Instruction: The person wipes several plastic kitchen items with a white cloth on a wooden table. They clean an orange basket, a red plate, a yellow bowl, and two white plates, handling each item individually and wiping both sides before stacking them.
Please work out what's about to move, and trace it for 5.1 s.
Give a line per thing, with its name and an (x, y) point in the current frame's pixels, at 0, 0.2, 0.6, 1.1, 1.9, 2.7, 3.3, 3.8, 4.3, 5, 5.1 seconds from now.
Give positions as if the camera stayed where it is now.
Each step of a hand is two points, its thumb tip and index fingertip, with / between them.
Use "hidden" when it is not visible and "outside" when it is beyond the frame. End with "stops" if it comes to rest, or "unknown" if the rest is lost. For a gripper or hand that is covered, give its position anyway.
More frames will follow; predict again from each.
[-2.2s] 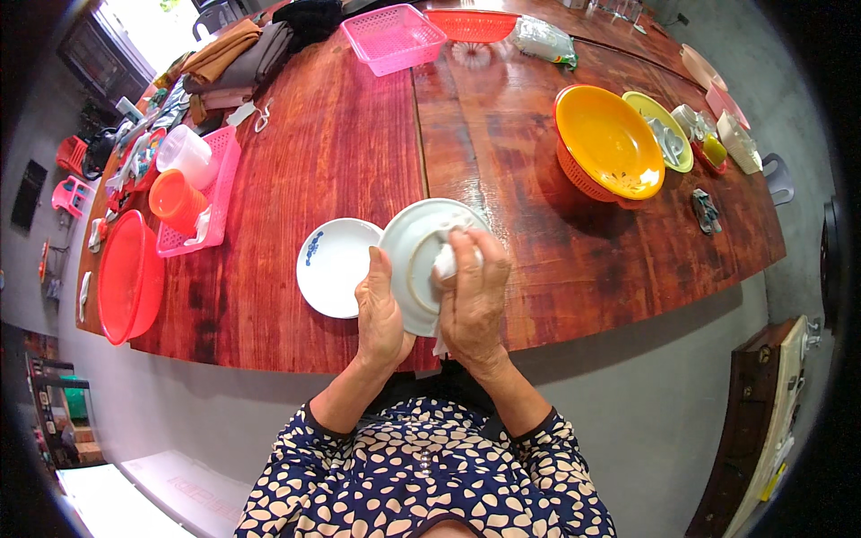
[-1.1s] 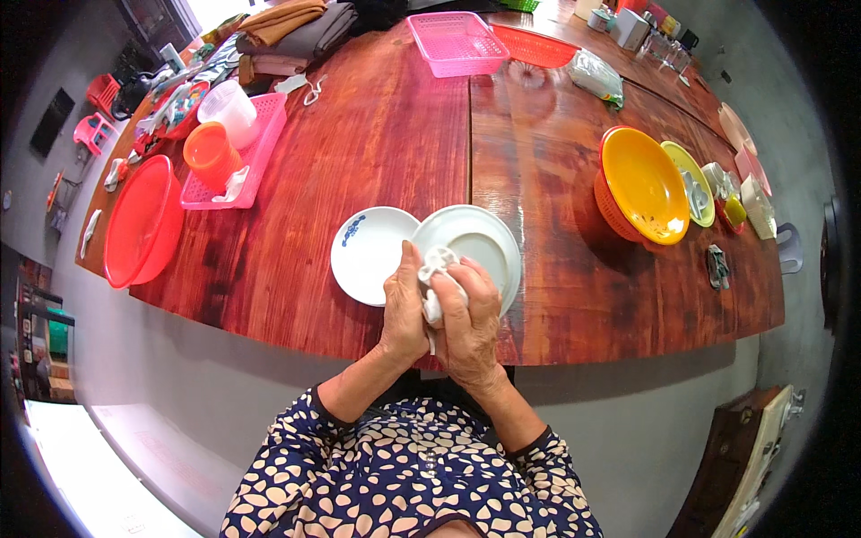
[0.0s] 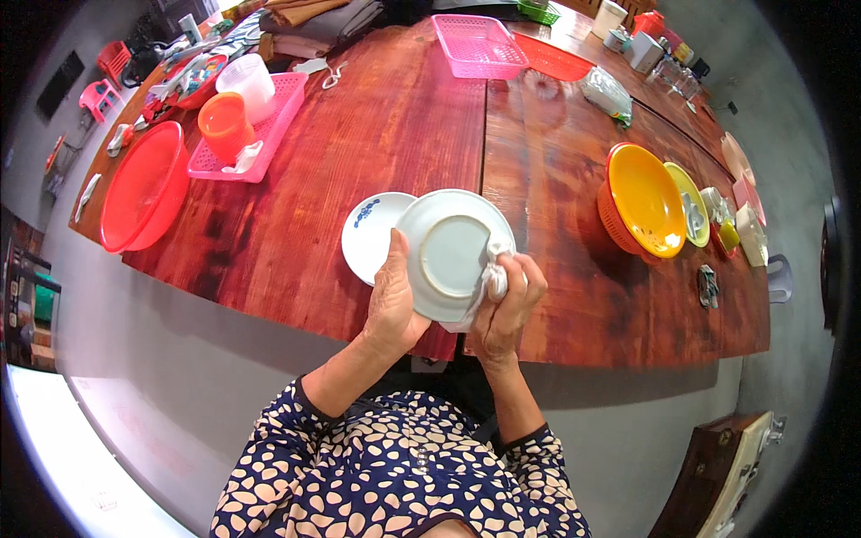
plain white plate: (453, 256) (457, 260) (485, 265) (490, 258) (489, 268) (508, 269) (517, 273) (525, 269) (520, 256) (497, 216) (493, 209)
white cloth: (492, 278) (507, 244) (448, 249) (532, 289) (471, 313) (572, 283) (533, 336) stops
wide yellow bowl: (646, 200) (646, 200) (646, 200) (646, 200) (646, 200) (646, 200) (646, 200) (640, 204) (644, 211) (579, 189) (551, 189)
left hand: (391, 232)/(432, 222) (408, 238)/(439, 228) (430, 241)/(459, 236) (429, 227)/(468, 224) (462, 243)/(474, 240) (468, 245)/(475, 235) (491, 249)/(499, 244) (501, 246)/(505, 241) (495, 233)/(498, 228) (463, 195)/(470, 193) (460, 191)/(466, 187)
right hand: (495, 279)/(506, 258) (523, 231)/(525, 213) (451, 270)/(457, 243) (544, 265)/(541, 250) (468, 319)/(485, 301) (570, 276)/(542, 262) (579, 295)/(587, 285) (662, 251)/(659, 263) (669, 258)/(664, 261) (627, 234)/(620, 240) (599, 230)/(593, 236)

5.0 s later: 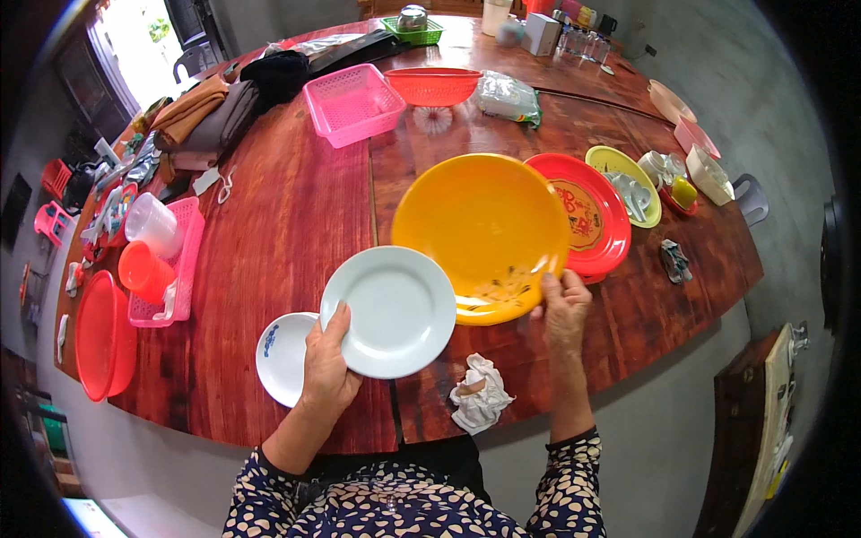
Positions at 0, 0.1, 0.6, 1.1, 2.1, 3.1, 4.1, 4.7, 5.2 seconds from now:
plain white plate: (387, 311) (383, 302) (390, 307) (411, 320) (419, 272) (420, 270) (414, 283) stops
wide yellow bowl: (480, 238) (451, 247) (422, 269) (418, 271) (418, 271) (420, 270) (420, 271) (418, 271) (413, 285)
left hand: (342, 306)/(355, 293) (340, 299)/(351, 287) (355, 303)/(361, 289) (374, 311)/(379, 296) (386, 282)/(380, 279) (395, 283)/(381, 276) (291, 351)/(284, 338) (294, 352)/(293, 342) (295, 368)/(292, 354)
right hand: (549, 270)/(543, 279) (517, 274)/(511, 283) (483, 288)/(479, 296) (454, 318)/(450, 310) (450, 273)/(465, 272) (454, 269)/(461, 269) (460, 331)/(470, 326) (461, 311)/(460, 309) (475, 322)/(477, 320)

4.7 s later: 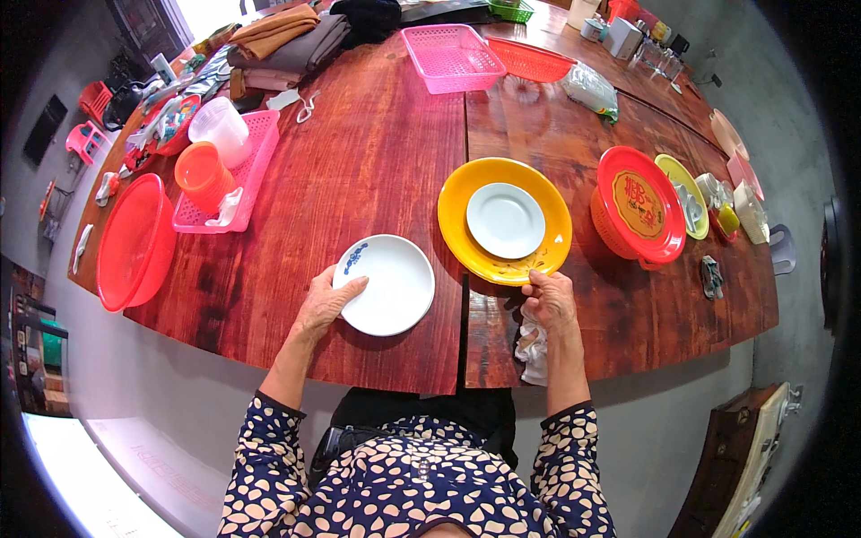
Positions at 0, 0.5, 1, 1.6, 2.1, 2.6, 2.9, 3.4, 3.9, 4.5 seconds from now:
white cloth: (533, 350) (533, 350) (550, 330) (446, 285) (428, 299) (428, 286) (389, 324) (437, 261) (395, 340) (413, 336)
white plate with blue flowers: (383, 285) (382, 296) (381, 296) (367, 293) (406, 308) (438, 322) (441, 329) (426, 318) (430, 318) (415, 308)
left hand: (365, 279)/(361, 270) (364, 295)/(358, 282) (351, 287)/(333, 291) (324, 272)/(322, 276) (351, 282)/(376, 282) (378, 290)/(401, 282) (357, 295)/(394, 288) (355, 289)/(388, 282) (354, 287)/(388, 284) (363, 285)/(382, 278)
right hand: (532, 269)/(531, 267) (543, 281)/(543, 281) (528, 346)/(541, 324) (447, 284)/(457, 266) (422, 333)/(422, 308) (424, 312)/(431, 277) (395, 342)/(388, 315) (427, 301)/(436, 258) (402, 355)/(389, 335) (418, 350)/(423, 324)

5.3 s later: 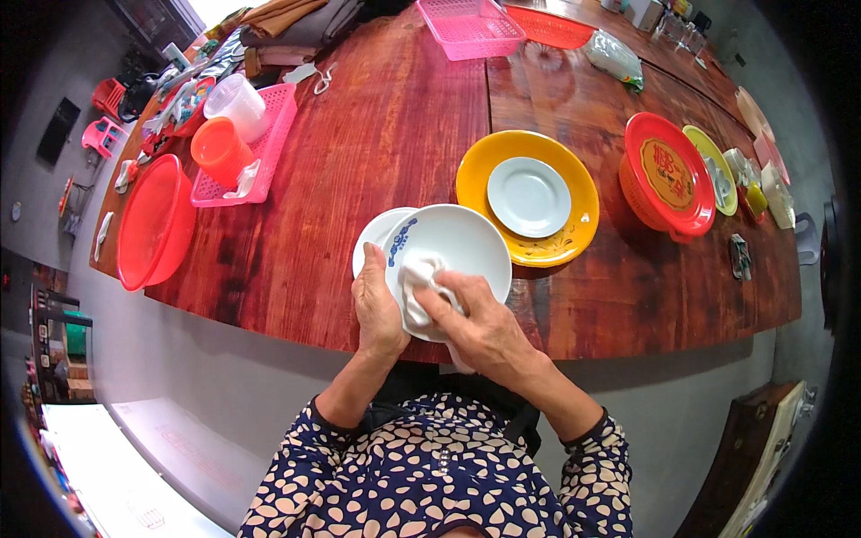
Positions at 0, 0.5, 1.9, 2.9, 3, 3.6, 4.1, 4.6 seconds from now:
white cloth: (424, 285) (420, 251) (526, 293) (492, 207) (454, 220) (517, 213) (447, 220) (433, 251)
white plate with blue flowers: (447, 272) (458, 274) (432, 243) (465, 255) (467, 255) (466, 261) (466, 257) (471, 253)
left hand: (364, 246)/(401, 239) (369, 248)/(407, 241) (404, 242)/(405, 228) (477, 290)/(472, 266) (461, 278)/(458, 258) (469, 288)/(462, 259) stops
right hand: (440, 323)/(427, 293) (420, 288)/(415, 251) (513, 295)/(539, 260) (487, 225)/(505, 187) (453, 266)/(466, 223) (506, 227)/(523, 192) (453, 262)/(458, 219) (431, 304)/(433, 252)

